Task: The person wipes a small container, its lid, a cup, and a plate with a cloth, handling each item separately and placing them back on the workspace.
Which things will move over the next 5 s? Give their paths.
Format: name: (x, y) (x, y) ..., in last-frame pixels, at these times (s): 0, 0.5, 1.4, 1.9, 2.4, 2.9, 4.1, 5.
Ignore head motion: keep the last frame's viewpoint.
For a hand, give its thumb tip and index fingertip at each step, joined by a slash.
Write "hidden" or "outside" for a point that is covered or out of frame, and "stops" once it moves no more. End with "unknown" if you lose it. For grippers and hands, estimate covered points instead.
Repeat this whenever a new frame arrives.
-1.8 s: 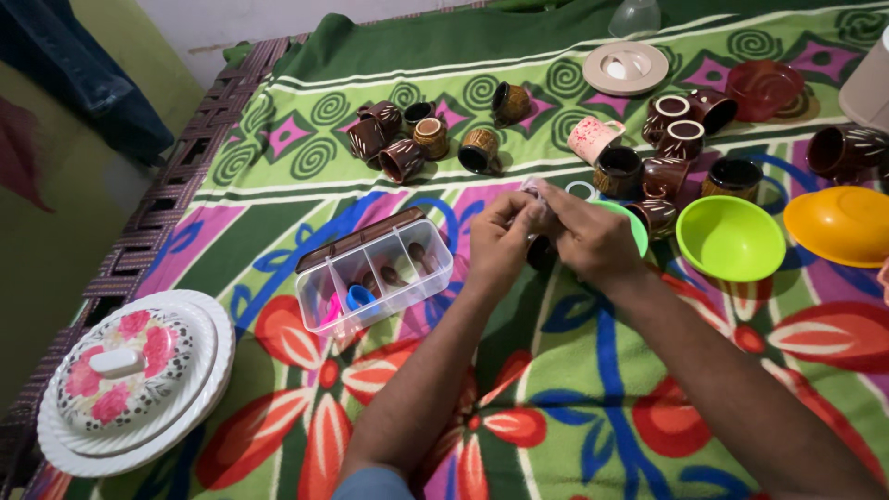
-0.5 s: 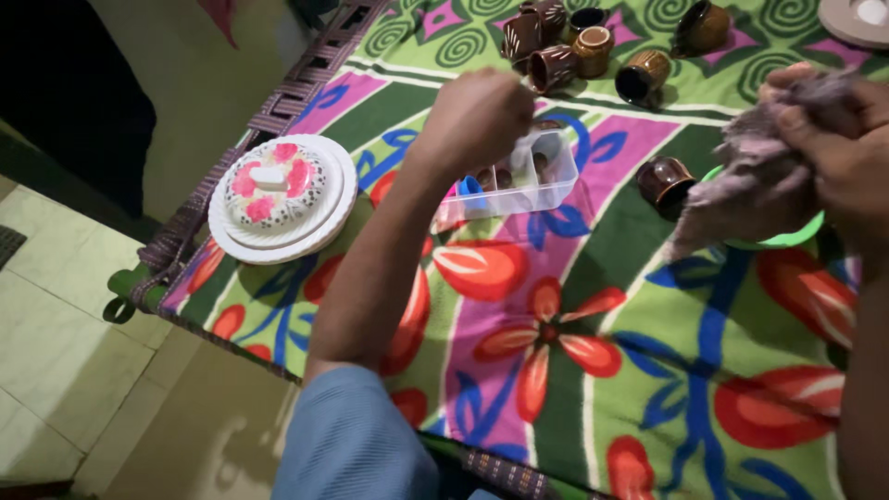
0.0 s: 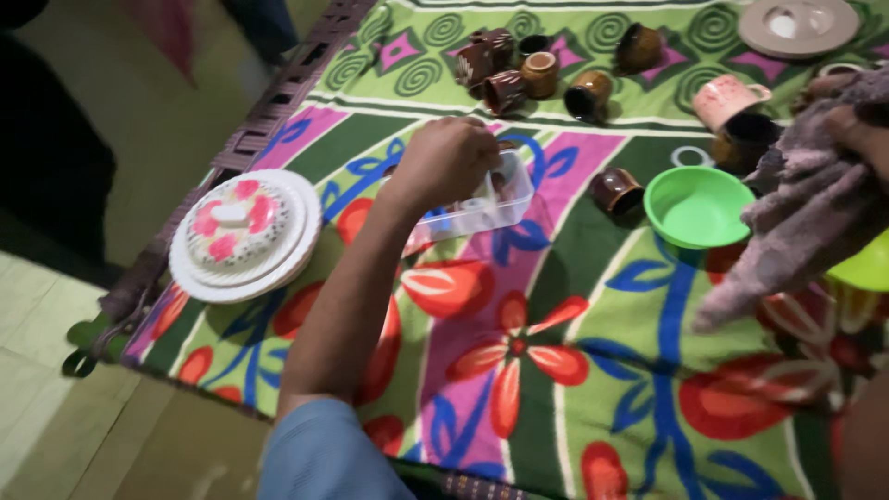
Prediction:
mauve patterned cloth: (799, 201) (852, 215) (640, 157) (597, 212) (660, 223) (690, 224) (628, 265) (591, 251)
clear compartment box with brown lid: (475, 197) (475, 197) (475, 197) (475, 197) (475, 197) (475, 197) (475, 197) (446, 172)
small white plastic ring: (690, 158) hidden hidden (596, 153) (453, 158) (461, 183) stops
small whitish plastic piece: (489, 187) (473, 201) (473, 201) (473, 201) hidden hidden hidden hidden
left hand: (489, 164)/(485, 161) (698, 147)/(704, 137) (632, 152)/(634, 165) (585, 154)/(582, 155) (447, 141)/(446, 147) (450, 152)/(454, 152) (564, 268)/(595, 231) (399, 116)/(370, 112)
right hand: (820, 113)/(808, 95) outside (655, 140)/(650, 115) (591, 169)/(582, 132) (630, 182)/(629, 127) (679, 156)/(677, 105) (614, 205)/(613, 169) (511, 236)/(530, 168)

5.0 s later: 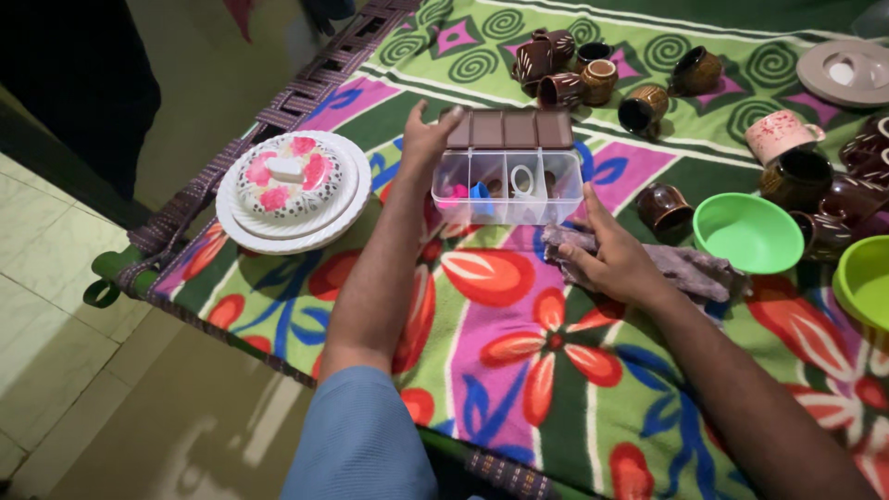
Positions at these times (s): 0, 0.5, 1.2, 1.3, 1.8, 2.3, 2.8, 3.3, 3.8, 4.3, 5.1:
clear compartment box with brown lid: (507, 174) (514, 182) (515, 177) (520, 171) (496, 164) (398, 128) (385, 116) stops
pink scalloped plate: hidden hidden hidden hidden hidden hidden outside outside outside outside (814, 213)
left hand: (459, 111)/(426, 103) (500, 142)/(485, 133) (502, 208)/(528, 163) (506, 205)/(528, 165) (489, 208)/(519, 126) (394, 121)/(414, 103) (562, 177)/(603, 132) (760, 288)/(775, 270) (760, 281)/(763, 278) (731, 299)/(756, 277) (699, 272)/(723, 249)
right hand: (563, 248)/(593, 182) (568, 257)/(601, 182) (555, 257)/(566, 189) (557, 254)/(567, 186) (616, 255)/(619, 168) (684, 261)/(676, 200) outside outside outside outside (785, 321)/(761, 281)

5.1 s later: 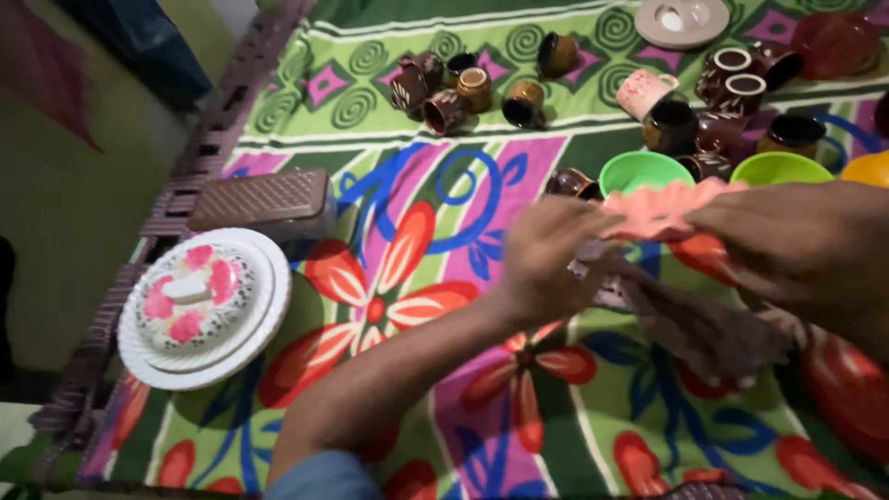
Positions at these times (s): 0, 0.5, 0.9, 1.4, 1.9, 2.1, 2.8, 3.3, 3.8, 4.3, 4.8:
mauve patterned cloth: (681, 317) (681, 317) (671, 307) (554, 206) (564, 207) (527, 260) (581, 187) (565, 202) (531, 214) (571, 194) (660, 157)
pink scalloped plate: (667, 210) (519, 188) (515, 216) (536, 246) (541, 242) (542, 232) (543, 248) (538, 235) (545, 262) stops
left hand: (609, 247)/(619, 222) (478, 204)/(486, 177) (478, 231)/(481, 200) (500, 243)/(511, 212) (503, 230)/(507, 213) (500, 232)/(505, 218) (512, 240)/(515, 219) (522, 229)/(493, 167) (515, 227)/(522, 213) (520, 226)/(530, 205) (460, 182)/(457, 169)
right hand: (694, 265)/(662, 237) (588, 203)/(580, 171) (619, 275)/(611, 256) (549, 234)/(546, 214) (541, 252)/(525, 233) (537, 299)/(522, 295) (581, 180)/(579, 172) (585, 202)/(564, 167) (525, 248)/(524, 185) (602, 181)/(575, 158) (778, 68)/(765, 65)

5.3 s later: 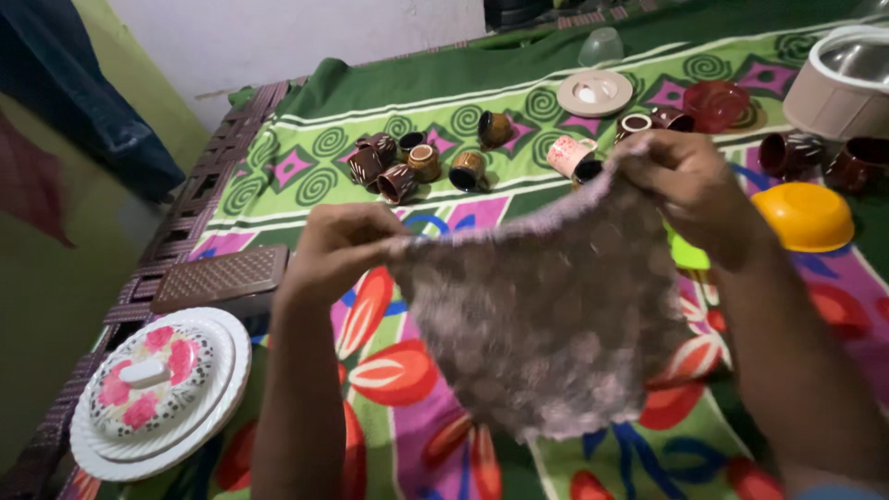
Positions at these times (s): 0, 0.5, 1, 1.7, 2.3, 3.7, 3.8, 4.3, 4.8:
mauve patterned cloth: (542, 319) (515, 291) (499, 310) (503, 295) (487, 241) (509, 374) (507, 356) (509, 346) (510, 335)
left hand: (402, 249)/(405, 240) (482, 277)/(498, 240) (494, 258)/(495, 251) (496, 270)/(486, 241) (437, 244)/(433, 239) (449, 397)/(458, 380) (453, 383)/(457, 364) (496, 372)/(505, 301) (495, 347)/(503, 273)
right hand: (628, 170)/(616, 171) (527, 229)/(528, 222) (505, 251)/(508, 244) (534, 256)/(519, 242) (562, 204)/(555, 211) (560, 348)/(530, 350) (540, 315)/(510, 308) (514, 303)/(512, 296) (540, 305)/(528, 299)

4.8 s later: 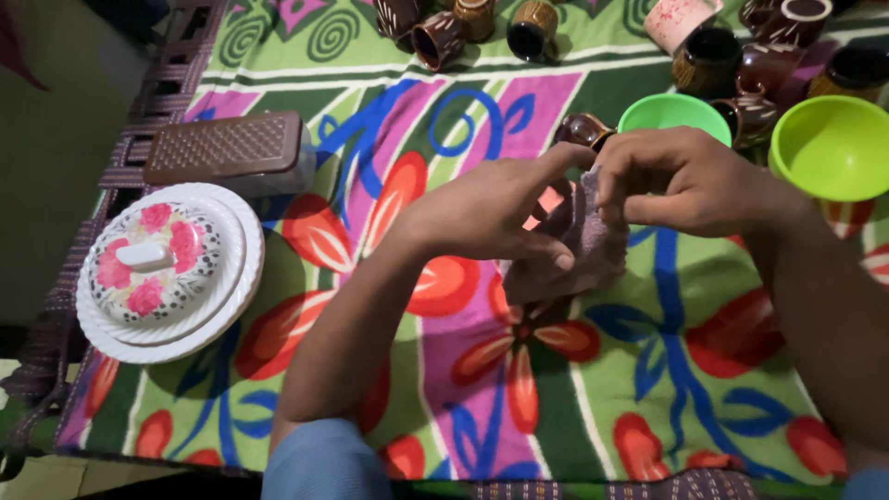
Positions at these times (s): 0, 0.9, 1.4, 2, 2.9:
mauve patterned cloth: (576, 247) (565, 196) (507, 151) (564, 87) (610, 137)
left hand: (562, 262)/(584, 169) (553, 132)/(566, 109) (434, 42)/(429, 27) (416, 22)/(415, 14) (549, 122)/(551, 75)
right hand: (623, 215)/(609, 206) (589, 207)/(601, 96) (600, 156)/(570, 134) (721, 54)/(707, 49) (678, 72)/(679, 49)

